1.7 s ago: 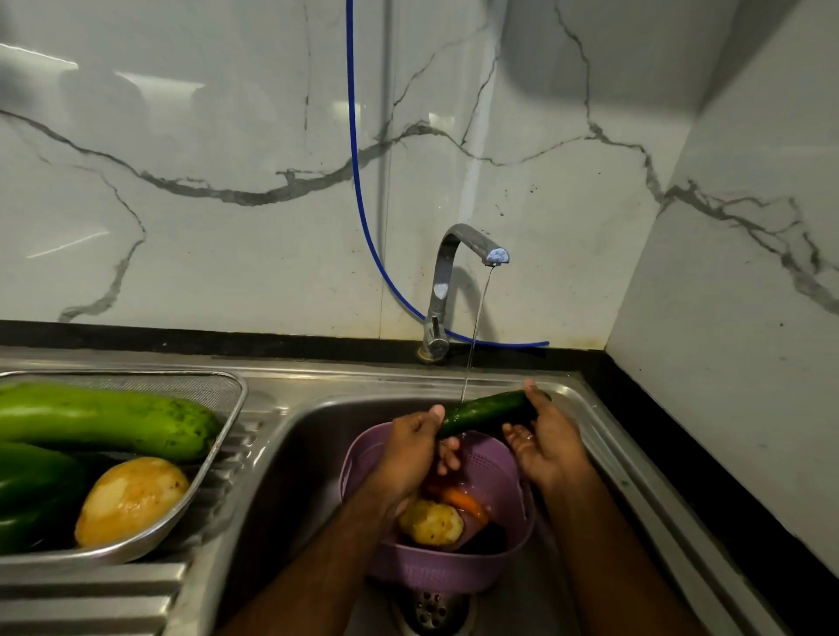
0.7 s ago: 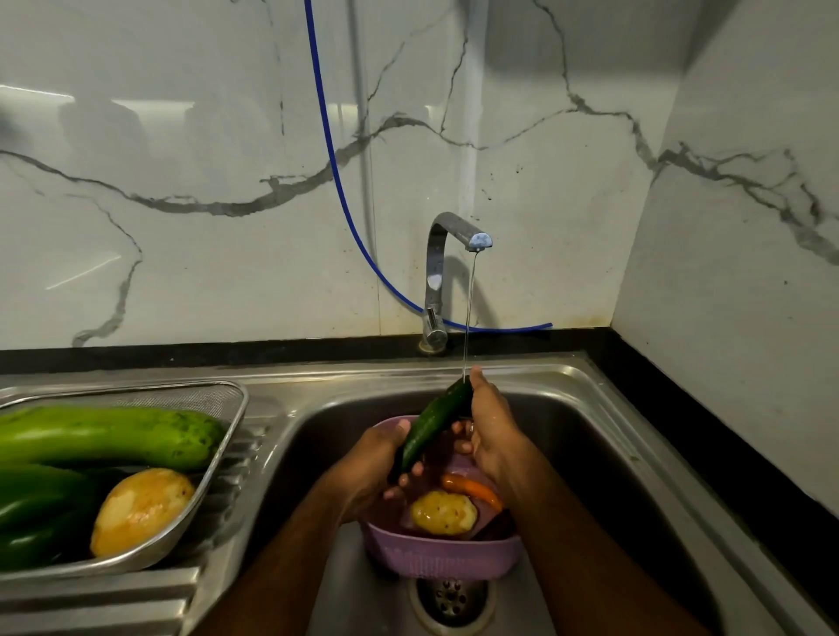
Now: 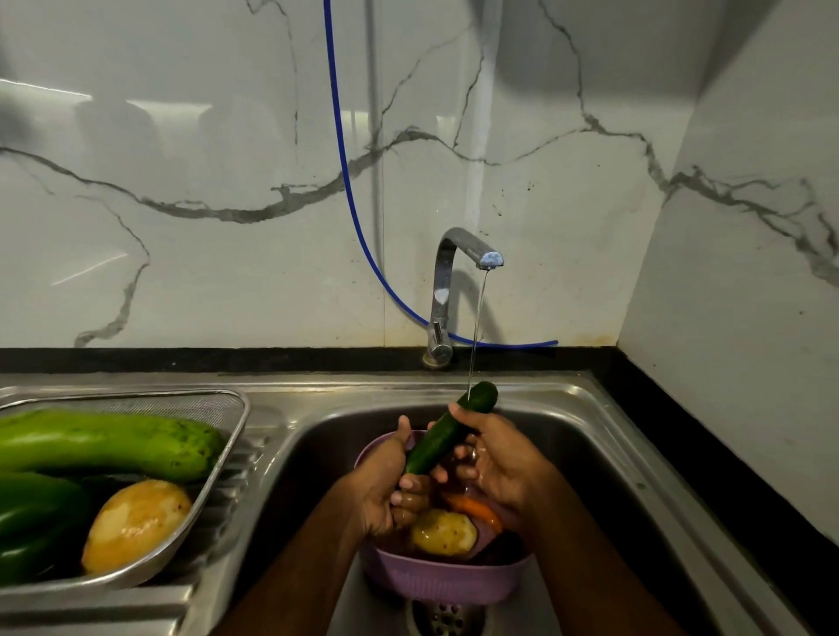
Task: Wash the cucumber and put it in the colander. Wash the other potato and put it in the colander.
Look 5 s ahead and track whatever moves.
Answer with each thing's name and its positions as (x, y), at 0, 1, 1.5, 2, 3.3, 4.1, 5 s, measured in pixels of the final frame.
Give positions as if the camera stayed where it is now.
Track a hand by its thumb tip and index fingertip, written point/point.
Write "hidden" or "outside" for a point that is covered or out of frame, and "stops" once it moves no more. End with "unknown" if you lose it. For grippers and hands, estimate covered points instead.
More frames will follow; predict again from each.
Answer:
dark green cucumber: (447, 430) (477, 411) (444, 435) (447, 433) (241, 388) (46, 448) (80, 460)
left hand: (408, 416)/(441, 476) (445, 419)/(464, 436) (425, 480)/(418, 450) (435, 475)/(427, 448) (122, 414)/(103, 433) outside (404, 451)/(397, 463)
right hand: (448, 409)/(434, 428) (484, 397)/(472, 405) (448, 400)/(444, 416) (454, 399)/(453, 406) (219, 417)/(232, 376) (47, 464)/(39, 453) (448, 450)/(433, 451)

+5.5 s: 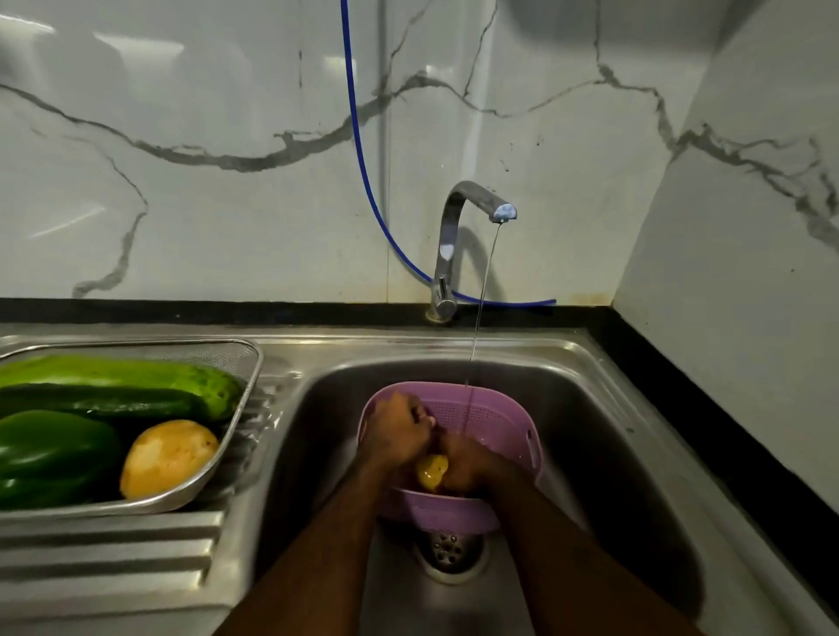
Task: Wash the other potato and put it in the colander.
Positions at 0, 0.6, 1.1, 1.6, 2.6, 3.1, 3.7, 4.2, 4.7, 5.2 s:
small oblong yellow potato: (434, 471) (466, 384) (464, 373) (464, 367) (457, 365) (461, 366) (470, 369) (461, 365) (452, 364) (468, 368)
left hand: (429, 418)/(421, 428) (455, 394)/(459, 392) (463, 388)/(466, 380) (457, 379)/(453, 364) (456, 368)/(446, 354) (467, 368)/(446, 359) (475, 387)/(460, 357) (447, 376)/(432, 353) (467, 369)/(474, 366) (481, 384)/(487, 376)
right hand: (421, 487)/(424, 463) (459, 370)/(459, 362) (464, 353)/(468, 345) (465, 350)/(467, 347) (471, 346)/(468, 359) (468, 349)/(460, 342) (485, 334)/(473, 341) (481, 352)/(472, 361) (466, 352)/(451, 371) (477, 340)/(455, 357)

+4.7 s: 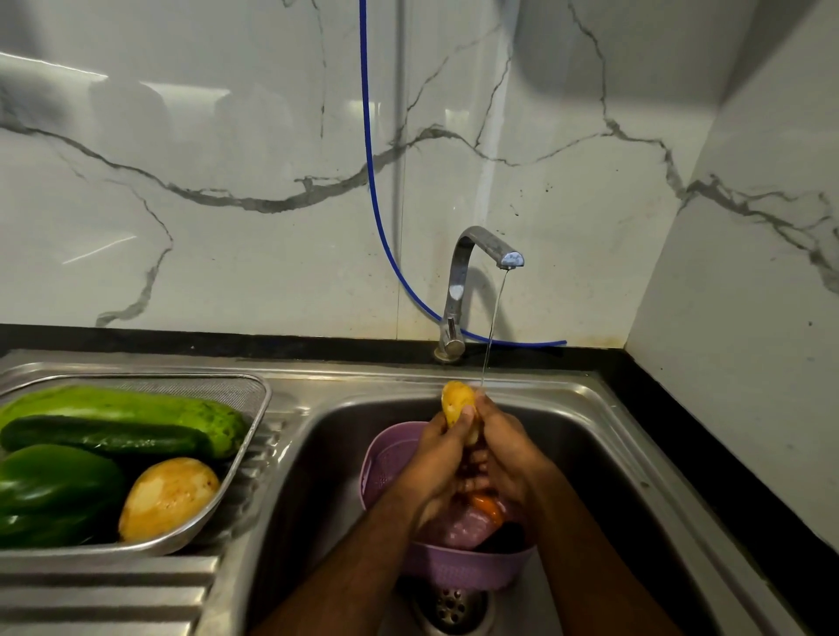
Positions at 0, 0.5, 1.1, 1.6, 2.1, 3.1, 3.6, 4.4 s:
small oblong yellow potato: (459, 405) (475, 410) (472, 412) (468, 410) (468, 412) (474, 417) (466, 412) (463, 412)
left hand: (473, 411)/(481, 408) (488, 428)/(494, 419) (458, 400)/(485, 443) (460, 409)/(474, 430) (472, 420)/(477, 432) (468, 423)/(462, 399) (465, 414)/(475, 415) (462, 418)/(465, 408)
right hand: (473, 393)/(457, 411) (485, 381)/(462, 397) (478, 377)/(469, 390) (476, 387)/(474, 375) (481, 387)/(477, 384) (475, 394)/(454, 408) (473, 413)/(468, 397) (460, 407)/(452, 394)

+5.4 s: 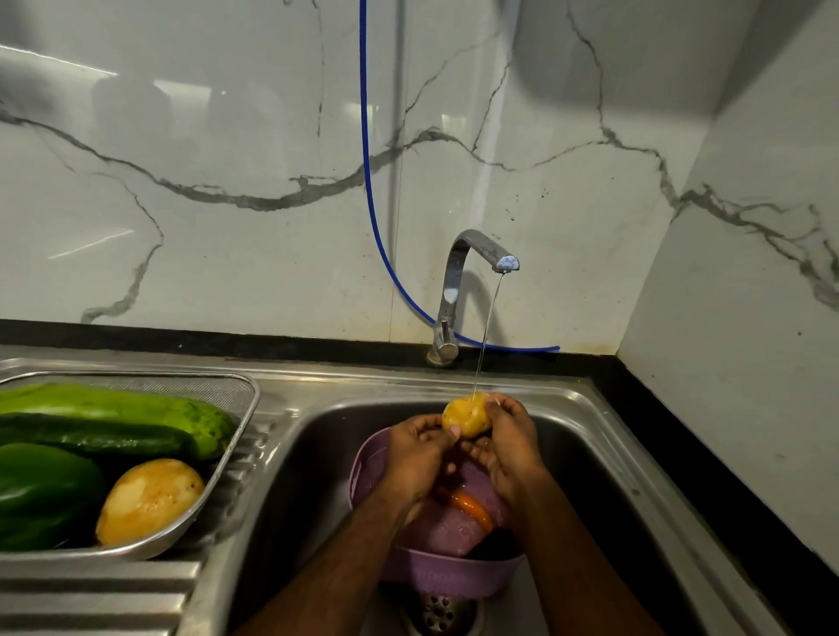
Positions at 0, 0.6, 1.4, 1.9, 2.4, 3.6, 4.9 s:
small oblong yellow potato: (469, 416) (464, 426) (468, 426) (462, 419) (455, 428) (474, 423) (449, 436)
left hand: (460, 430)/(458, 422) (455, 428)/(449, 404) (465, 432)/(463, 396) (467, 428)/(458, 395) (464, 430)/(457, 402) (448, 408)/(460, 413) (445, 428)/(448, 402)
right hand: (483, 400)/(485, 393) (477, 410)/(457, 419) (472, 401)/(450, 417) (474, 383)/(454, 402) (462, 396)/(445, 410) (457, 431)/(460, 398) (449, 402)/(439, 431)

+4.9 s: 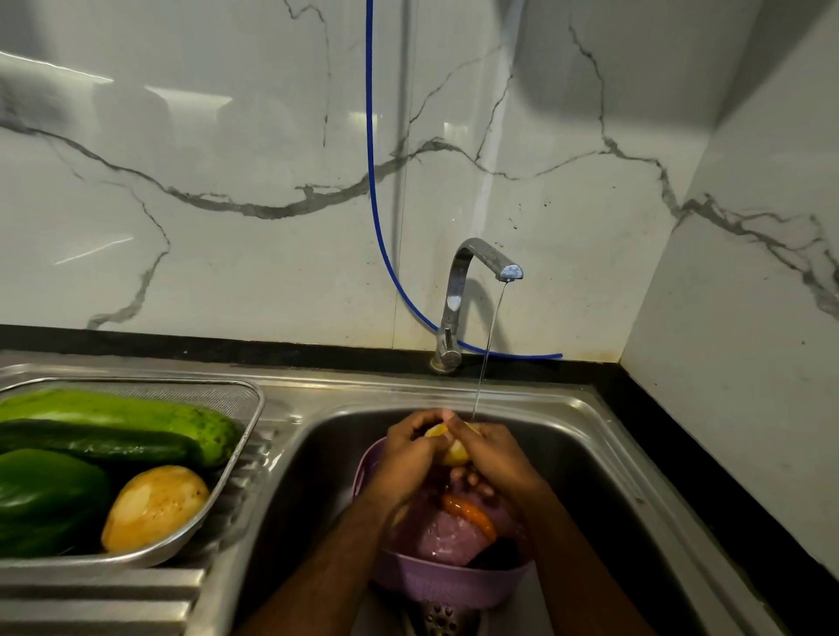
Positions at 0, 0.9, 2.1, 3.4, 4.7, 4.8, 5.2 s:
small oblong yellow potato: (452, 443) (458, 428) (463, 433) (456, 440) (329, 392) (282, 382) (221, 390)
left hand: (448, 435)/(451, 409) (459, 424)/(463, 427) (447, 431)/(455, 426) (457, 434)/(442, 439) (249, 365)/(233, 388) (195, 360)/(175, 386) (105, 408)/(92, 421)
right hand: (452, 409)/(442, 438) (474, 404)/(464, 397) (465, 416)/(463, 410) (471, 409)/(456, 428) (296, 421)/(322, 391) (236, 411)/(276, 380) (163, 401)/(228, 377)

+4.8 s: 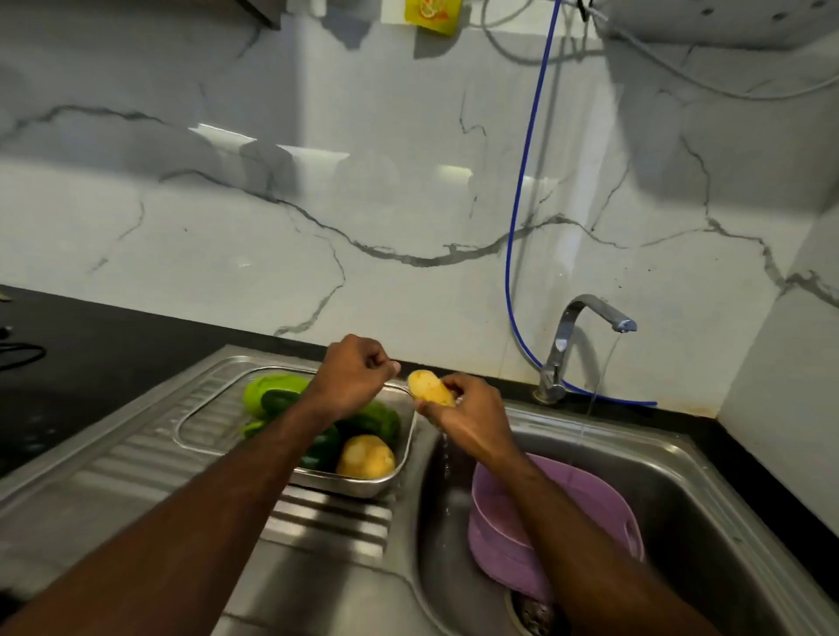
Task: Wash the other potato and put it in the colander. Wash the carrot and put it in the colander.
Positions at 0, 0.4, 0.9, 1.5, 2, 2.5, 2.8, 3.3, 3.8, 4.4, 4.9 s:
small oblong yellow potato: (431, 389) (386, 390) (386, 403) (378, 405) stops
small orange carrot: (573, 523) (573, 523) (573, 523) (573, 523) (573, 523) (551, 519) (555, 490) (569, 454) (568, 445) (578, 442) (572, 453)
left hand: (397, 364)/(388, 379) (337, 389)/(329, 396) (353, 383)/(343, 386) (458, 377)/(450, 382) (536, 475)/(528, 482) (529, 494)/(529, 498) (534, 492)/(535, 473) (553, 476)/(559, 480) (557, 470)/(560, 483) (566, 457)/(574, 485) (556, 451)/(566, 483)
right hand: (414, 403)/(433, 387) (365, 390)/(398, 380) (380, 415)/(394, 385) (456, 412)/(465, 411) (570, 504)/(571, 509) (560, 541)/(551, 518) (552, 498)/(552, 504) (562, 449)/(557, 444) (568, 432)/(540, 447) (564, 435)/(553, 443) (572, 430)/(561, 439)

